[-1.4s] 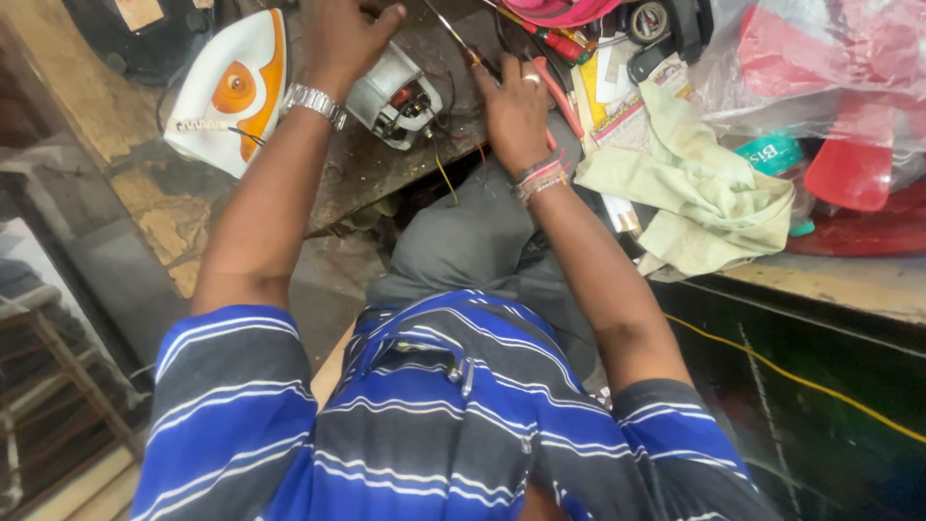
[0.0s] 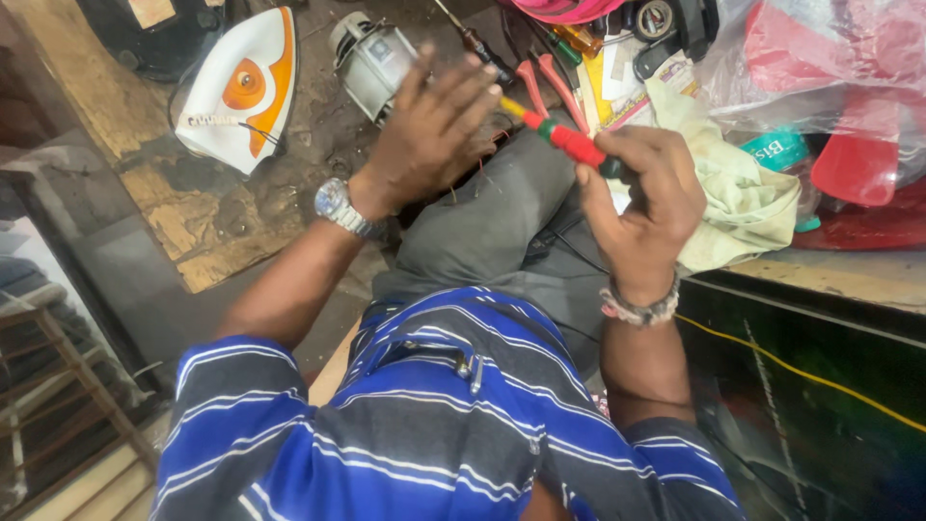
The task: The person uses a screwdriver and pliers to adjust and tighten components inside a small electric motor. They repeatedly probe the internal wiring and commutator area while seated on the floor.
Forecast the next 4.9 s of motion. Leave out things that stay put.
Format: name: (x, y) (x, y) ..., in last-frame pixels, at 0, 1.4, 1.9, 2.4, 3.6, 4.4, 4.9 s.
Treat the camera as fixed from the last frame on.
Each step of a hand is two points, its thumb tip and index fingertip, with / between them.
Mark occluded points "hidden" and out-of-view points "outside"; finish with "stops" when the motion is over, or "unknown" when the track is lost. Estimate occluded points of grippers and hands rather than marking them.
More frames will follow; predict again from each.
red and green screwdriver: (557, 135) (521, 121) (512, 130) (506, 130) (497, 130) (545, 137) (524, 133)
left hand: (486, 135)/(488, 87) (458, 99)/(464, 88) (456, 100)/(462, 88) (455, 95)/(464, 86) (439, 93)/(457, 32) (451, 110)/(461, 59) (450, 104)/(467, 81)
right hand: (581, 163)/(606, 140) (543, 155)/(538, 141) (537, 166)/(528, 164) (524, 176)/(517, 179) (521, 167)/(505, 161) (536, 142)/(579, 135) (518, 139)/(555, 142)

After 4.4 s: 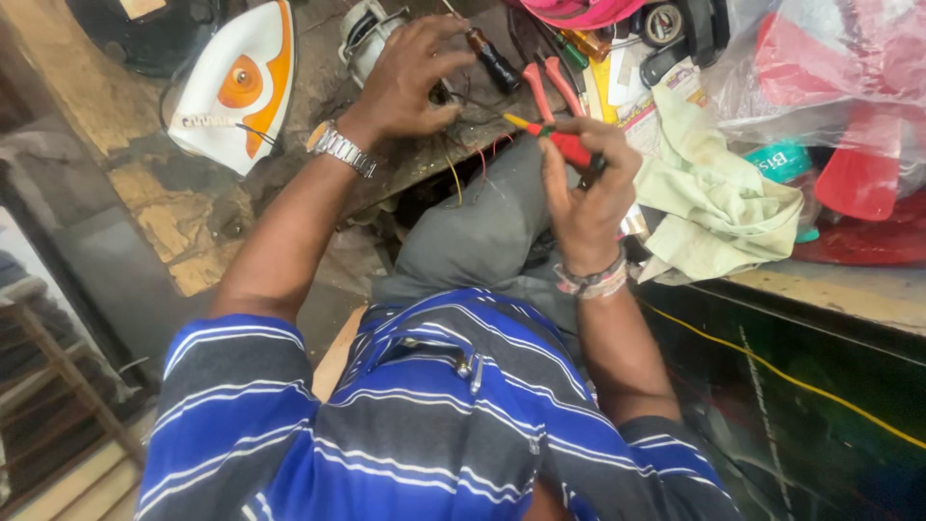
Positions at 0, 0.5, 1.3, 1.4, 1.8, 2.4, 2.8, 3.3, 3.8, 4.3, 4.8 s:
red and green screwdriver: (553, 137) (532, 132) (523, 136) (521, 135) (514, 140) (511, 142) (511, 137) (510, 141) (487, 131) (428, 23) (478, 73)
red-handled pliers: (547, 77) (547, 77) (547, 77) (547, 77) (547, 77) (547, 77) (547, 77) (609, 235) (568, 208) (553, 142) (557, 92)
left hand: (455, 106)/(466, 55) (453, 100)/(472, 78) (443, 92)/(467, 83) (443, 92)/(467, 83) (457, 98)/(469, 82) (462, 94)/(468, 77) (462, 91)/(466, 78) (459, 96)/(466, 79) (463, 105)/(476, 88) (452, 46)/(450, 37) (453, 68)/(461, 50)
right hand: (543, 142)/(588, 137) (525, 139)/(563, 143) (512, 142)/(545, 145) (511, 144)/(542, 148) (506, 151)/(535, 162) (556, 139)/(602, 82) (552, 122)/(559, 80) (590, 226)/(641, 201) (550, 242)/(575, 210) (548, 186)/(573, 136) (475, 127)/(515, 52)

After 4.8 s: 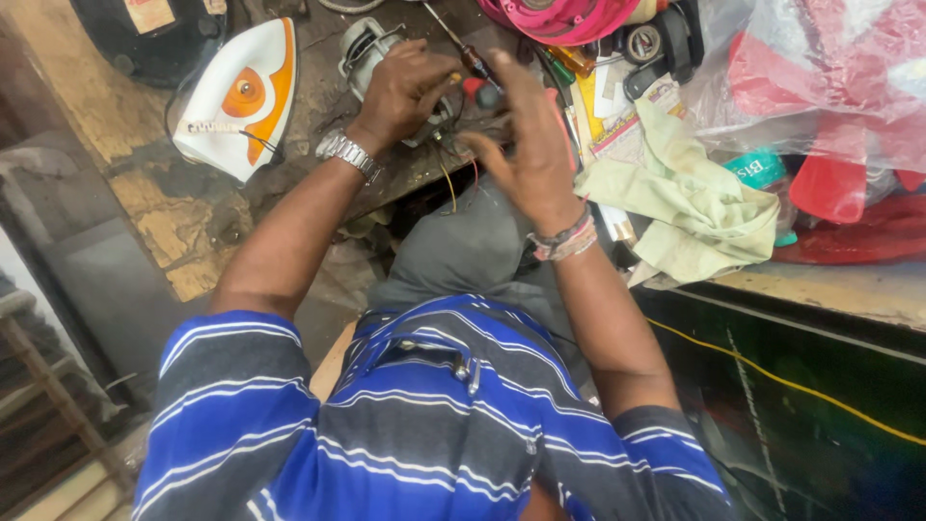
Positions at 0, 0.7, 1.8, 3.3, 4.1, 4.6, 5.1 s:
red and green screwdriver: (472, 87) (523, 159) (499, 168) (492, 158) (530, 160) stops
left hand: (448, 82)/(456, 66) (455, 120)/(463, 65) (455, 121)/(462, 97) (455, 111)/(461, 98) (457, 121)/(471, 51) (458, 121)/(472, 43) (454, 120)/(471, 51)
right hand: (471, 137)/(508, 67) (523, 170)/(547, 163) (493, 177)/(512, 178) (493, 196)/(525, 156) (536, 182)/(542, 173) (522, 171)/(547, 160) (519, 169)/(549, 159)

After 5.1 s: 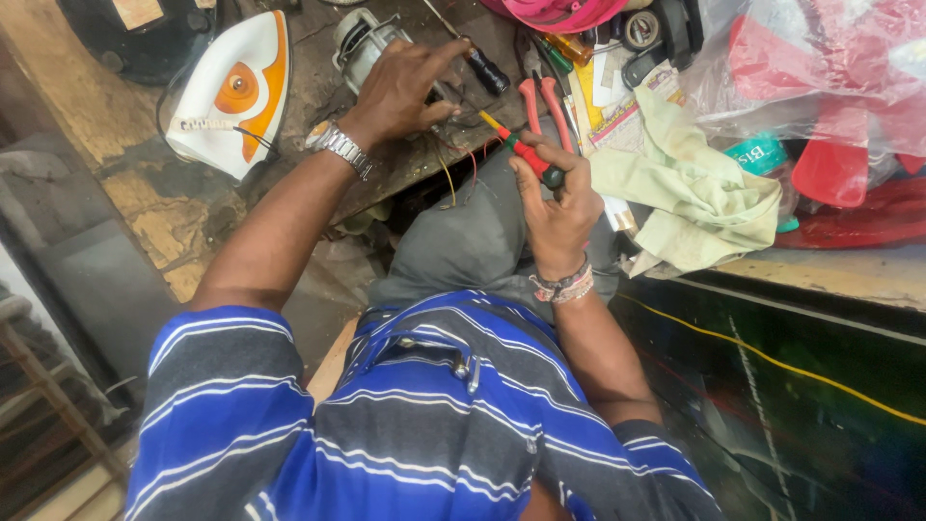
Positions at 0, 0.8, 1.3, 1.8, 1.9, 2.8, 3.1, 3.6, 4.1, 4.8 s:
red and green screwdriver: (521, 148) (518, 151) (503, 170) (507, 172) (507, 171) (506, 165) (485, 131) (405, 39) (418, 31) (518, 138)
red-handled pliers: (540, 95) (540, 95) (540, 95) (540, 95) (540, 95) (619, 291) (539, 242) (544, 196) (530, 94) (533, 78)
left hand: (448, 112)/(463, 41) (448, 111)/(466, 41) (450, 110)/(460, 90) (446, 104)/(459, 89) (447, 107)/(460, 91) (446, 97)/(458, 88) (453, 88)/(465, 77) (446, 56)/(452, 46) (451, 61)/(453, 55) (457, 115)/(461, 47)
right hand: (513, 159)/(543, 148) (512, 165)/(543, 156) (496, 182)/(525, 179) (516, 217)/(555, 156) (540, 186)/(573, 132) (578, 263)/(618, 246) (537, 236)/(565, 210) (525, 228)/(558, 192) (519, 128)/(543, 80) (529, 158)/(542, 138)

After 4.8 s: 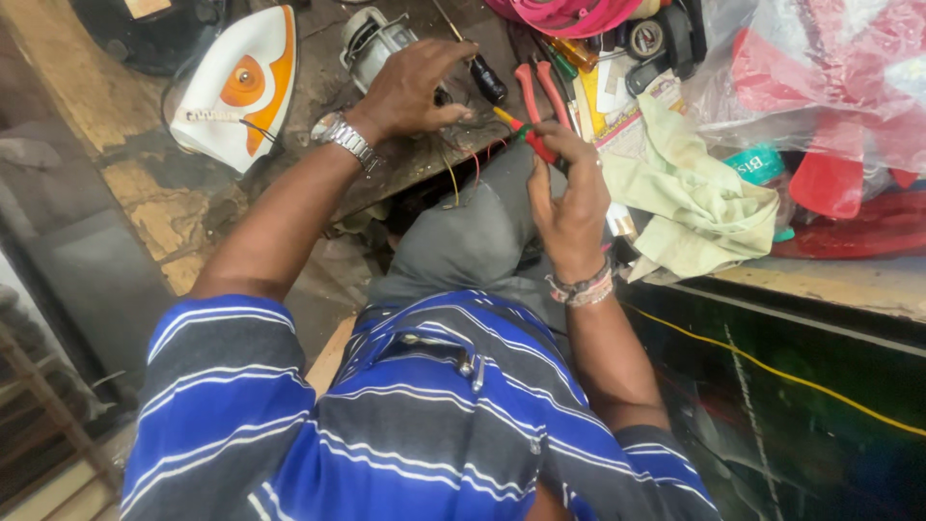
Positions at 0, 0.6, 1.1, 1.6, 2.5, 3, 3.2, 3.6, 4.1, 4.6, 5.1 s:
black-handled screwdriver: (470, 54) (470, 54) (470, 54) (470, 54) (470, 54) (486, 47) (497, 119) (489, 155) (498, 148) stops
red and green screwdriver: (530, 137) (532, 142) (530, 146) (531, 159) (521, 72) (530, 73) stops
small silver electric motor: (383, 62) (382, 61) (382, 59) (390, 51) (397, 81) (400, 94) (394, 99) stops
right hand: (537, 158)/(552, 138) (528, 153)/(555, 138) (521, 161)/(553, 151) (520, 178)/(552, 175) (523, 115)/(529, 81) (486, 77)/(488, 50) (500, 142)/(499, 135) (497, 171)/(488, 168) (496, 171)/(506, 151) stops

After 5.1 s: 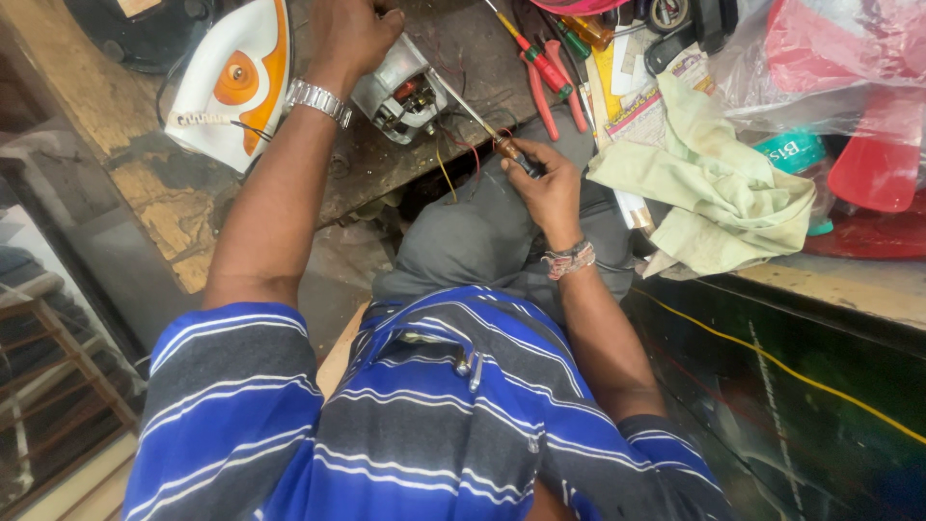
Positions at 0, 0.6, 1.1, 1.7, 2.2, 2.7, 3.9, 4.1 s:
right hand: (505, 163)/(514, 142) (506, 150)/(496, 140) (497, 155)/(503, 131) (505, 143)/(495, 138) (506, 144)/(496, 141) (509, 142)/(499, 145) (508, 141)/(498, 136) (508, 142)/(497, 136)

